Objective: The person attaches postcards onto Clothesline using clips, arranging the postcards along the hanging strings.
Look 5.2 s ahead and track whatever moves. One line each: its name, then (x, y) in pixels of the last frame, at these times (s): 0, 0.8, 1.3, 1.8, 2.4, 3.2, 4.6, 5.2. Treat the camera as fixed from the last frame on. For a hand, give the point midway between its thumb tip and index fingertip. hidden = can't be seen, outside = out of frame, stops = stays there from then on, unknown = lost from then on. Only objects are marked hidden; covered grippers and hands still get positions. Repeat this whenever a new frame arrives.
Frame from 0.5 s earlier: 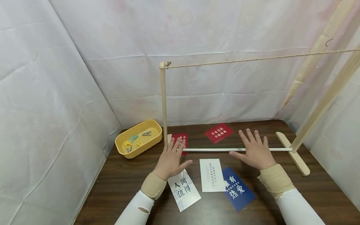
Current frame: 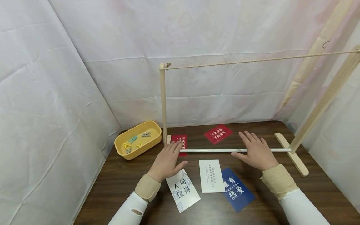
yellow plastic tray: (138, 139) (138, 139) (138, 139) (138, 139) (138, 139) (138, 138) (135, 141) (130, 145)
left hand: (184, 154) (171, 150) (161, 147) (155, 146) (149, 145) (144, 146) (139, 152) (139, 153)
right hand: (236, 144) (238, 144) (239, 145) (242, 146) (244, 147) (246, 148) (251, 148) (255, 147)

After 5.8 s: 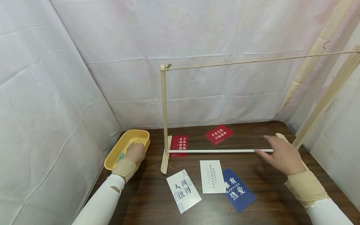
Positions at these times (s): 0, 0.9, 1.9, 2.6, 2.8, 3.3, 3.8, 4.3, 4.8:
left hand: (139, 155) (141, 157) (143, 145) (150, 133) (154, 133) (160, 134) (163, 130) (165, 127) (167, 124)
right hand: (261, 145) (275, 135) (287, 130) (299, 126) (302, 126) (309, 124) (314, 119) (317, 115) (317, 114)

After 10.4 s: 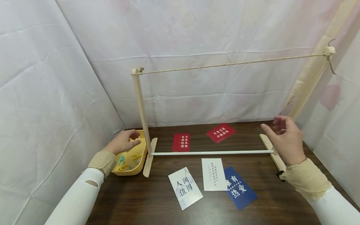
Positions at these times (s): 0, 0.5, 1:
left hand: (138, 139) (140, 143) (141, 146)
right hand: (270, 122) (255, 130) (242, 139)

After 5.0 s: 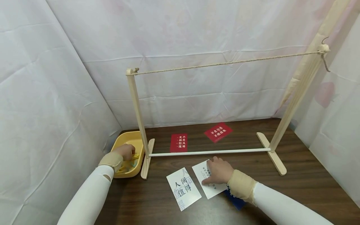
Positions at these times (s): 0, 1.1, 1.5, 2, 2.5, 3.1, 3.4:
white postcard with small text: (210, 178) (208, 178) (208, 176) (208, 173) (209, 170) (207, 165) (206, 159)
yellow clothespin: (135, 156) (133, 150) (131, 148) (131, 147) (130, 145) (130, 142) (129, 140)
left hand: (129, 158) (128, 152) (126, 151) (126, 149) (127, 146) (127, 142) (126, 141)
right hand: (206, 176) (203, 176) (204, 173) (208, 165) (209, 163) (206, 159) (206, 154)

